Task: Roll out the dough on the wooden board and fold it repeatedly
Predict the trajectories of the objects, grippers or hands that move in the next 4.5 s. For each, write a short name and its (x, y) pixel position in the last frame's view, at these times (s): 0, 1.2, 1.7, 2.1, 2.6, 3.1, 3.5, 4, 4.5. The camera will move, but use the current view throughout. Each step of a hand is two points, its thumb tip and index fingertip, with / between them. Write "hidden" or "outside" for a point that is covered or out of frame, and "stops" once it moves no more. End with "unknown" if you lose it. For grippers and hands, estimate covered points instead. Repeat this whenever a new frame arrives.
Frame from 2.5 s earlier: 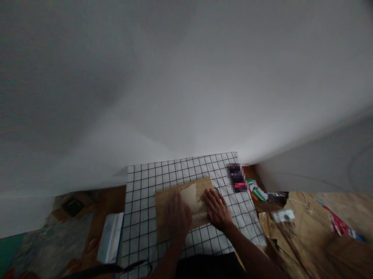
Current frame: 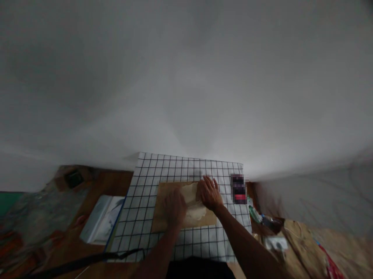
wooden rolling pin: (194, 205) (198, 213) (193, 201) (194, 199) (198, 204) (197, 218) (196, 209) (189, 203) (192, 203)
left hand: (182, 195)/(180, 188) (188, 204)/(187, 192) (183, 200)/(180, 188) (185, 201)/(179, 188) (187, 201)/(185, 188) (188, 217)/(188, 204) (185, 212)/(183, 199) (178, 204)/(173, 192) (182, 203)/(176, 191)
right hand: (202, 192)/(201, 181) (209, 205)/(208, 192) (196, 188)/(193, 178) (199, 190)/(195, 179) (208, 200)/(206, 187) (210, 216)/(207, 204) (206, 199)/(202, 188) (196, 191)/(188, 180) (199, 195)/(195, 182)

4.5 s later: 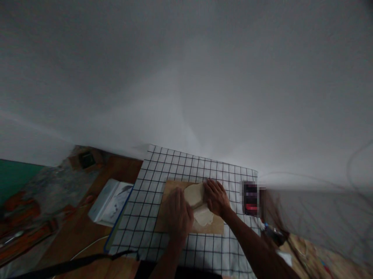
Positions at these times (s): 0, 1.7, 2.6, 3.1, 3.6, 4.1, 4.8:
wooden rolling pin: (199, 206) (192, 207) (194, 208) (189, 214) (187, 219) (193, 202) (195, 203)
flattened sheet of dough: (198, 204) (195, 196) (196, 197) (192, 198) (192, 196) (195, 193) (197, 197)
left hand: (188, 205)/(184, 191) (184, 192)/(186, 189) (189, 192)/(199, 179) (181, 203)/(187, 189) (177, 213)/(178, 210) (190, 185)/(184, 187) (188, 186)/(195, 177)
right hand: (207, 198)/(205, 183) (206, 206)/(204, 197) (205, 206)/(207, 190) (199, 212)/(204, 197) (200, 212)/(203, 197) (206, 201)/(210, 187) (206, 204)/(208, 188)

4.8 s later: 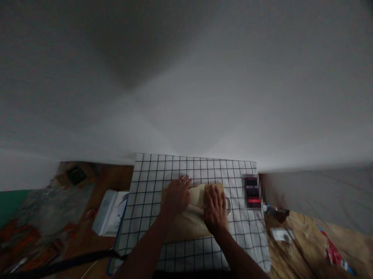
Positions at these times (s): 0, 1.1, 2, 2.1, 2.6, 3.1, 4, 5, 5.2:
wooden rolling pin: (196, 208) (195, 213) (195, 215) (194, 221) (192, 223) (196, 195) (195, 201) (195, 206) (195, 211)
flattened sheet of dough: (198, 200) (197, 200) (196, 200) (195, 204) (193, 207) (197, 200) (197, 201) (196, 203) (196, 205)
left hand: (187, 192)/(193, 181) (185, 208)/(187, 192) (185, 217)/(188, 205) (183, 225)/(186, 213) (180, 230)/(184, 222) (180, 183)/(180, 175) (189, 196)/(192, 189) (185, 202)/(191, 192) (185, 209)/(192, 201)
right hand: (208, 206)/(207, 190) (206, 206)/(204, 192) (206, 212)/(204, 201) (204, 220)/(203, 207) (206, 224)/(204, 215) (204, 193)/(202, 185) (208, 195)/(205, 185) (206, 205)/(202, 193) (205, 212)/(204, 198)

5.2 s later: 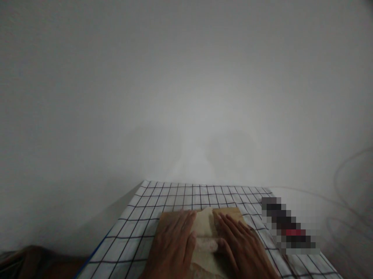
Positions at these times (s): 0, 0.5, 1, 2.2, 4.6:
wooden rolling pin: (206, 245) (206, 226) (208, 244) (213, 229) (239, 208)
flattened sheet of dough: (207, 243) (209, 238) (208, 246) (210, 240) (184, 241)
left hand: (190, 244)/(200, 220) (194, 222)/(198, 209) (199, 230)/(204, 212) (205, 213)/(205, 204) (193, 214)/(195, 202)
right hand: (221, 243)/(216, 218) (219, 218)/(214, 208) (220, 227)/(213, 213) (222, 212)/(218, 210) (248, 202)/(248, 225)

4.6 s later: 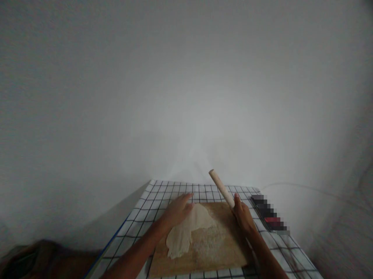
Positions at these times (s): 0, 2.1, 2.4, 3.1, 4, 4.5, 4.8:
wooden rolling pin: (230, 200) (208, 229) (209, 220) (208, 224) (209, 221) (209, 215) (211, 221)
flattened sheet of dough: (186, 227) (195, 235) (197, 233) (194, 237) stops
left hand: (193, 206)/(195, 197) (203, 207)/(204, 202) (202, 196)/(201, 196) (203, 201)/(201, 199) (205, 195)/(203, 196) (204, 195)/(201, 198) (205, 200)/(202, 198)
right hand: (236, 195)/(237, 213) (219, 221)/(216, 212) unknown

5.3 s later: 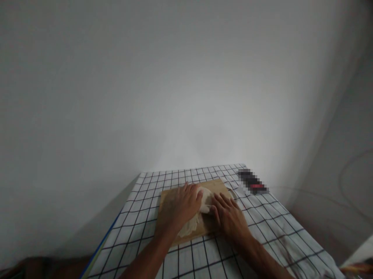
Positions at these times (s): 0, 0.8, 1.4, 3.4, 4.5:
wooden rolling pin: (205, 209) (204, 197) (205, 194) (198, 192) (200, 189)
left hand: (200, 193)/(200, 187) (199, 182)/(197, 180) (197, 180)/(195, 177) (185, 185)/(186, 180) (190, 178)/(192, 173)
right hand: (214, 207)/(210, 199) (208, 180)/(207, 181) (206, 180)/(202, 177) (208, 184)/(205, 187) (209, 182)/(206, 180)

